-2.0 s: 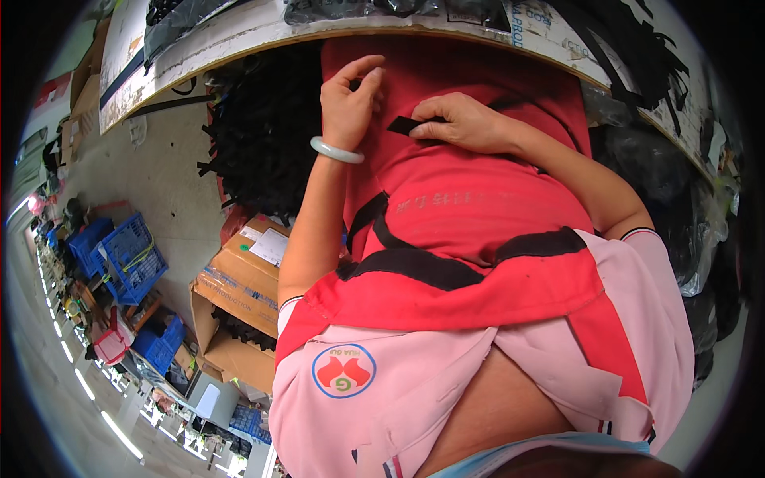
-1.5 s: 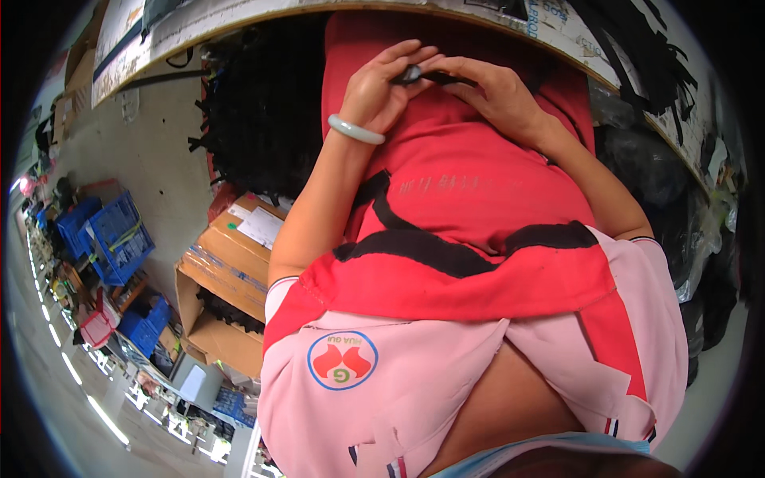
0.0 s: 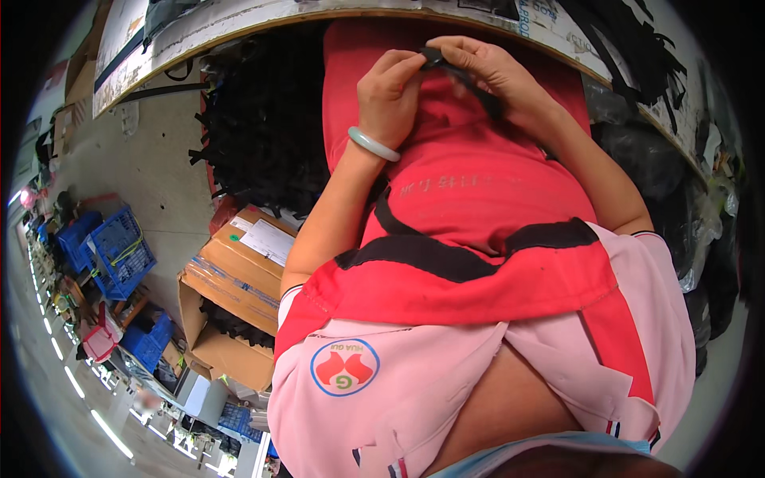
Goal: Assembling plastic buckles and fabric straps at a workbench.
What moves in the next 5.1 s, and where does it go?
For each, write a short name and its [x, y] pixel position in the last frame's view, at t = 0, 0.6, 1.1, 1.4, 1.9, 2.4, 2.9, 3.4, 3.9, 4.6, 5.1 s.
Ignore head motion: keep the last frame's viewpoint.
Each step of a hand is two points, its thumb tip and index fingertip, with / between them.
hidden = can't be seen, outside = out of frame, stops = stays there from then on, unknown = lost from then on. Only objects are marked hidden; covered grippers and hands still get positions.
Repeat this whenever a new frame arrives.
black fabric strap: [464, 80] [444, 59] [442, 69] [401, 93] hidden hidden hidden hidden hidden hidden hidden
black plastic buckle: [428, 57] [426, 48] [436, 55] [389, 97] hidden hidden hidden hidden hidden hidden hidden
handful of black plastic buckles: hidden hidden hidden hidden hidden outside outside outside [435, 58] [417, 70] [437, 78]
left hand: [421, 70]/[425, 55] [426, 58]/[425, 47] [429, 71]/[426, 53] [384, 105]/[387, 89] [263, 119]/[253, 110] outside outside outside [433, 22]/[451, 22] [414, 42]/[426, 44] [440, 54]/[452, 59]
right hand: [446, 51]/[438, 61] [466, 61]/[454, 51] [452, 44]/[441, 50] [432, 31]/[428, 42] [442, 67]/[441, 72] [451, 88]/[444, 85] [452, 76]/[445, 75] outside [504, 20]/[504, 32] [462, 97]/[452, 85] [500, 28]/[496, 15]

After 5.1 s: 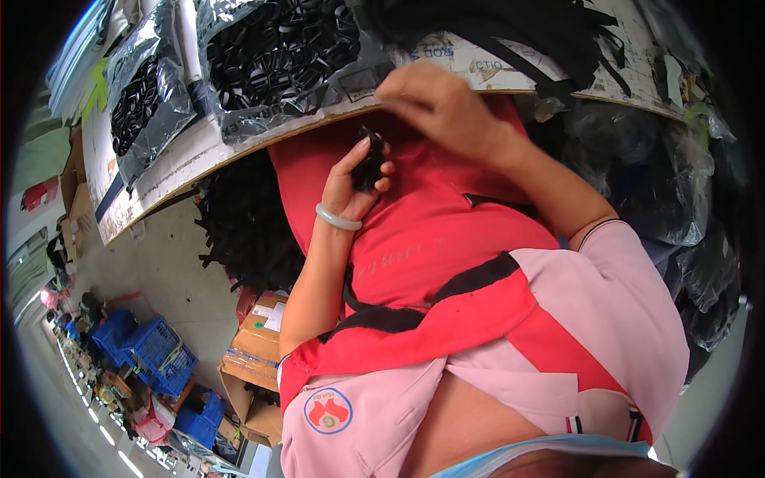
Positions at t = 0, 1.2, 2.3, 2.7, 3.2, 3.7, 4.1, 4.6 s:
handful of black plastic buckles: [368, 165] [353, 155] [332, 163] [325, 184] [218, 297] [373, 163] [371, 166] [365, 191]
black fabric strap: hidden [396, 131] [375, 139] [366, 174] [269, 200] hidden hidden hidden
black fabric strap: hidden hidden hidden hidden [546, 86] [513, 94] [395, 139] [407, 147]
left hand: [362, 141]/[376, 140] [367, 135]/[360, 127] [355, 140]/[352, 128] [348, 164]/[348, 152] [202, 279]/[198, 269] [403, 160]/[385, 110] [402, 172]/[388, 123] [346, 147]/[385, 160]
right hand: [395, 105]/[386, 95] [382, 111]/[373, 99] [377, 133]/[383, 120] [367, 150]/[366, 160] [543, 92]/[543, 76] [437, 142]/[429, 126] [395, 150]/[392, 149] [395, 152]/[373, 141]

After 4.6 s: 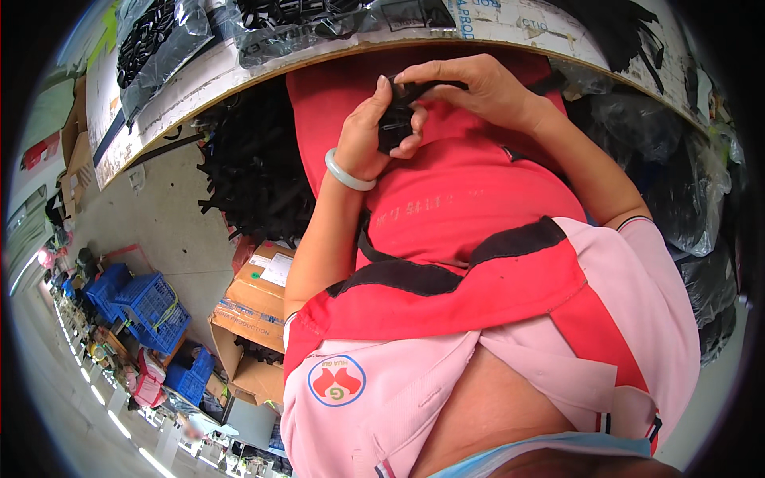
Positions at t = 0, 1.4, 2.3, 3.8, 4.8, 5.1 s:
handful of black plastic buckles: [393, 127] [372, 107] [349, 111] [355, 121] [371, 91] [345, 81]
black fabric strap: [445, 86] [435, 93] [403, 95] hidden hidden hidden
black fabric strap: hidden hidden hidden hidden [433, 7] [383, 35]
black plastic buckle: hidden hidden hidden [372, 92] [391, 53] [366, 67]
left hand: [378, 77]/[419, 96] [394, 88]/[388, 78] [376, 84]/[376, 72] [381, 107]/[381, 99] [390, 64]/[396, 63] [373, 58]/[378, 53]
right hand: [431, 89]/[409, 75] [413, 60]/[408, 73] [399, 86]/[426, 100] [384, 91]/[389, 100] outside [415, 31]/[414, 35]

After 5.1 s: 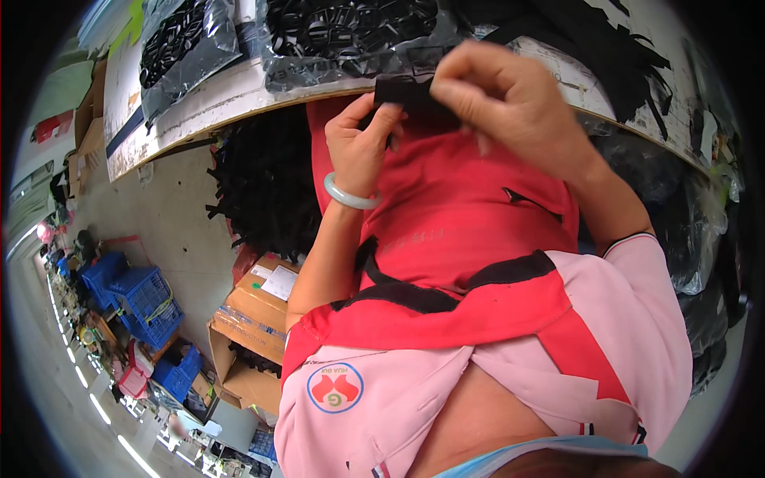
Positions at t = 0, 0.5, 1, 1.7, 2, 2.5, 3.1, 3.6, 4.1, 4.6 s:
handful of black plastic buckles: [368, 122] [367, 133] [388, 153] [367, 150] [342, 174] [311, 206] [345, 177] [353, 172] [365, 171] [373, 178]
black fabric strap: [412, 92] [458, 136] [445, 147] [416, 135] [341, 189] hidden hidden hidden hidden hidden
black fabric strap: hidden hidden hidden hidden hidden [425, 118] [426, 174] [442, 160] [391, 142] [397, 160]
black plastic buckle: [390, 110] [393, 92] [399, 114] [408, 124] [296, 212] hidden hidden hidden hidden hidden
black plastic buckle: hidden hidden hidden hidden hidden [312, 177] [358, 140] [375, 139] [363, 130] [388, 143]
left hand: [397, 103]/[401, 97] [393, 109]/[387, 97] [392, 114]/[407, 111] [402, 133]/[402, 122] [286, 215]/[293, 204] [310, 185]/[310, 173] [366, 156]/[369, 146] [374, 157]/[371, 141] [359, 136]/[366, 125] [375, 150]/[376, 135]
right hand: [443, 92]/[441, 94] [436, 102]/[431, 113] [417, 118]/[413, 113] [420, 118]/[422, 132] [421, 117]/[420, 106] [429, 133]/[416, 113] [386, 156]/[390, 168] [384, 134]/[380, 133] [396, 140]/[395, 128] [397, 132]/[400, 142]

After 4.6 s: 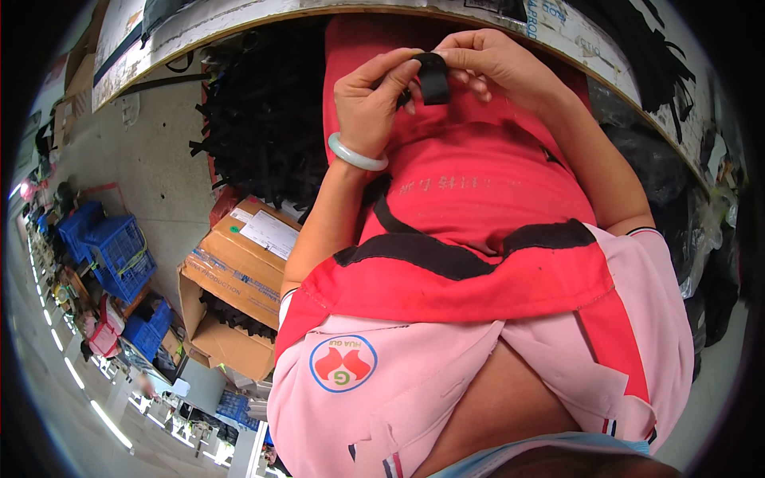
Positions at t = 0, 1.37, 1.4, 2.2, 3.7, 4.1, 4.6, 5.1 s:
black fabric strap: hidden hidden hidden [481, 70] [362, 107] hidden hidden hidden
black fabric strap: hidden hidden hidden hidden hidden hidden outside [469, 71]
black plastic buckle: hidden [372, 47] [383, 44] [434, 27] [317, 120] hidden hidden hidden
black plastic buckle: hidden hidden hidden hidden hidden hidden [380, 63] [416, 53]
left hand: [411, 64]/[414, 51] [359, 44]/[371, 47] [374, 38]/[387, 42] [432, 51]/[434, 38] [297, 119]/[312, 110] [259, 123]/[261, 109] [396, 62]/[393, 50] [429, 62]/[427, 57]
right hand: [438, 50]/[437, 65] outside outside [461, 23]/[449, 32] [505, 12]/[502, 15] outside outside [445, 45]/[438, 44]

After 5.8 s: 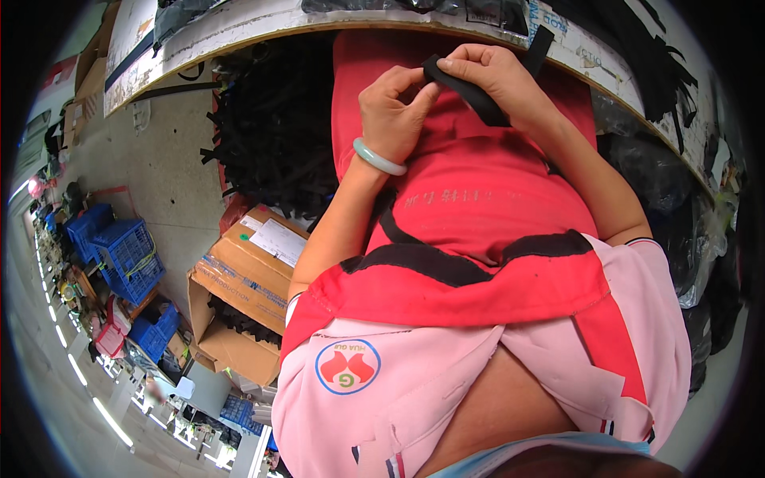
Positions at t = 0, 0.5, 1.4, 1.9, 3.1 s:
black fabric strap: [480, 103] [472, 98] [440, 91] [433, 71] [357, 124]
black plastic buckle: [429, 69] [424, 64] [429, 63] [418, 63] [316, 143]
left hand: [435, 88]/[429, 77] [426, 85]/[423, 72] [420, 68]/[419, 59] [426, 82]/[425, 70] [303, 152]/[307, 139]
right hand: [444, 64]/[444, 75] [439, 60]/[435, 69] [446, 83]/[453, 92] [450, 60]/[453, 75] [447, 59]/[448, 71]

